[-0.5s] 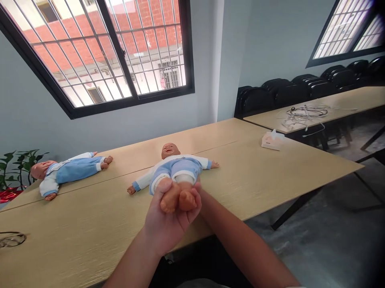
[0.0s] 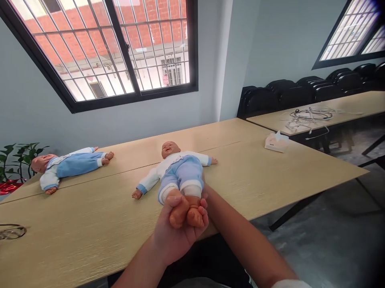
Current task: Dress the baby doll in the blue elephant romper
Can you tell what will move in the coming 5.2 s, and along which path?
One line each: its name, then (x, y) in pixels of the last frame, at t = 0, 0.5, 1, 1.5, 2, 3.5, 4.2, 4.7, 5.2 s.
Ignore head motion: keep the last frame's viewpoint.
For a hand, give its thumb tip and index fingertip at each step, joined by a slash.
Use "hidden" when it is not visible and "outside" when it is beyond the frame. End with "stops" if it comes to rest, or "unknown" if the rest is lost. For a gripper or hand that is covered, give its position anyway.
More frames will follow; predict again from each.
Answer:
baby doll in white top: (177, 170) (177, 172) (180, 177) stops
blue elephant romper: (181, 173) (181, 179) (183, 191) (183, 192) (179, 185) (181, 189) (180, 188) stops
left hand: (182, 195)/(204, 195) (179, 206)/(202, 206) (193, 225)/(209, 235) (192, 227)/(206, 240) (191, 212)/(189, 225) (161, 172)/(159, 174) (162, 171)/(160, 169) (162, 171)/(156, 166) (156, 174)/(159, 171)
right hand: (177, 217)/(194, 193) (189, 169)/(187, 170) (175, 167)/(171, 163) (166, 176)/(163, 173) (165, 172)/(158, 172) (163, 174)/(160, 172) (167, 166)/(167, 163) (166, 167)/(166, 169) (169, 168)/(166, 167)

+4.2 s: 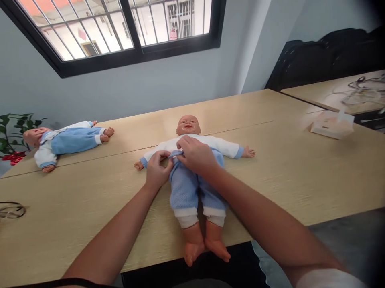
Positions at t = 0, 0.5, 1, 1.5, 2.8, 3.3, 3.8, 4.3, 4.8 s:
left hand: (172, 158)/(170, 155) (173, 157)/(165, 151) (165, 160)/(168, 156) (167, 159)/(170, 159) (157, 153)/(157, 153) (160, 154)/(157, 153) (160, 154)/(159, 153) (162, 155)/(166, 155) (161, 156)/(162, 154)
right hand: (179, 152)/(180, 148) (179, 153)/(178, 156) (182, 155)/(178, 153) (151, 160)/(145, 151) (174, 153)/(167, 162) (169, 145)/(167, 146) (171, 146)/(165, 150) (160, 153)/(163, 152) (162, 155)/(168, 159)

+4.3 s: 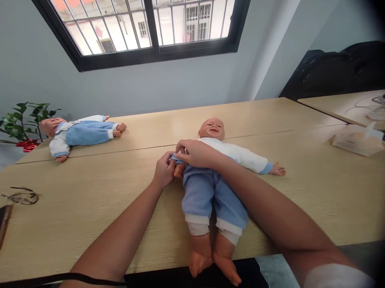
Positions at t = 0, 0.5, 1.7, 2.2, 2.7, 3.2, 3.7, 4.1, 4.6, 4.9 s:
blue elephant romper: (212, 186) (214, 189) (214, 188) (213, 185) (213, 182) (215, 184) (214, 185) (215, 184) (217, 185) (220, 186)
left hand: (177, 156)/(180, 156) (176, 158)/(177, 155) (182, 157)/(177, 172) (187, 162)/(180, 156) (184, 164)/(179, 163) (166, 158)/(163, 163) (168, 163)/(165, 167) (170, 160)/(167, 166) (168, 157)/(165, 152) (215, 150)/(218, 139)
right hand: (177, 155)/(179, 154) (179, 157)/(184, 161) (179, 152)/(186, 157) (183, 143)/(186, 149) (181, 141)/(185, 145) (195, 138)/(202, 141) (195, 141)/(201, 147) (231, 154)/(237, 163) (239, 157)/(238, 156) (241, 153)/(237, 150)

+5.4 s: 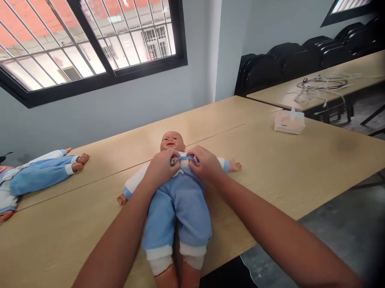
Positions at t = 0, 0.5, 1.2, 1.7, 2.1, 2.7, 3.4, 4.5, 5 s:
right hand: (191, 160)/(186, 158) (192, 163)/(187, 160) (190, 161)/(185, 158) (191, 161)/(186, 158) (194, 163)/(186, 160) (185, 167)/(187, 167) (208, 165)/(214, 156) (205, 150)/(201, 161) (191, 162)/(188, 151)

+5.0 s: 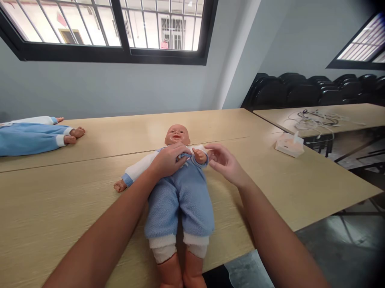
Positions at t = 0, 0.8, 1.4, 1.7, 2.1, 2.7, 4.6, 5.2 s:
baby doll in white top: (179, 177) (183, 177) (183, 178) (183, 178) (182, 178) (183, 182) (183, 185) (185, 181)
blue elephant romper: (179, 193) (185, 193) (185, 195) (184, 195) (183, 195) (184, 202) (175, 205) (182, 208)
left hand: (187, 157)/(192, 156) (192, 157)/(197, 157) (194, 159)/(198, 158) (194, 156)/(194, 159) (196, 165)/(191, 165) (200, 174)/(194, 172) (193, 158)/(184, 164) (228, 203)/(215, 182)
right hand: (207, 162)/(204, 150) (201, 162)/(193, 150) (203, 171)/(194, 172) (204, 158)/(201, 165) (207, 155)/(203, 160) (208, 153)/(209, 160) (205, 166)/(198, 158) (208, 154)/(205, 159)

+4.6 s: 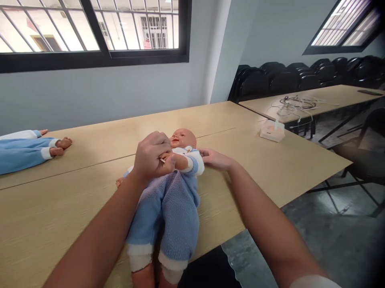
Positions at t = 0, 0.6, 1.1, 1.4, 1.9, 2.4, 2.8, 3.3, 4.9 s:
baby doll in white top: (172, 180) (175, 176) (176, 177) (175, 177) (176, 172) (176, 170) (175, 167) (176, 167) hidden
blue elephant romper: (168, 200) (176, 202) (175, 191) (175, 191) (175, 189) (175, 179) (174, 175) (174, 181) hidden
left hand: (175, 153)/(168, 160) (213, 191)/(200, 174) (169, 165)/(173, 162) (148, 182)/(152, 171) (159, 196)/(161, 173) (159, 200)/(161, 176) (159, 198)/(162, 173) (154, 193)/(153, 170) unknown
right hand: (192, 160)/(186, 153) (195, 148)/(194, 154) (195, 166)/(188, 152) (193, 160)/(189, 148) (162, 206)/(152, 184) (165, 195)/(155, 187) (166, 189)/(156, 184) (170, 177)/(159, 174) unknown

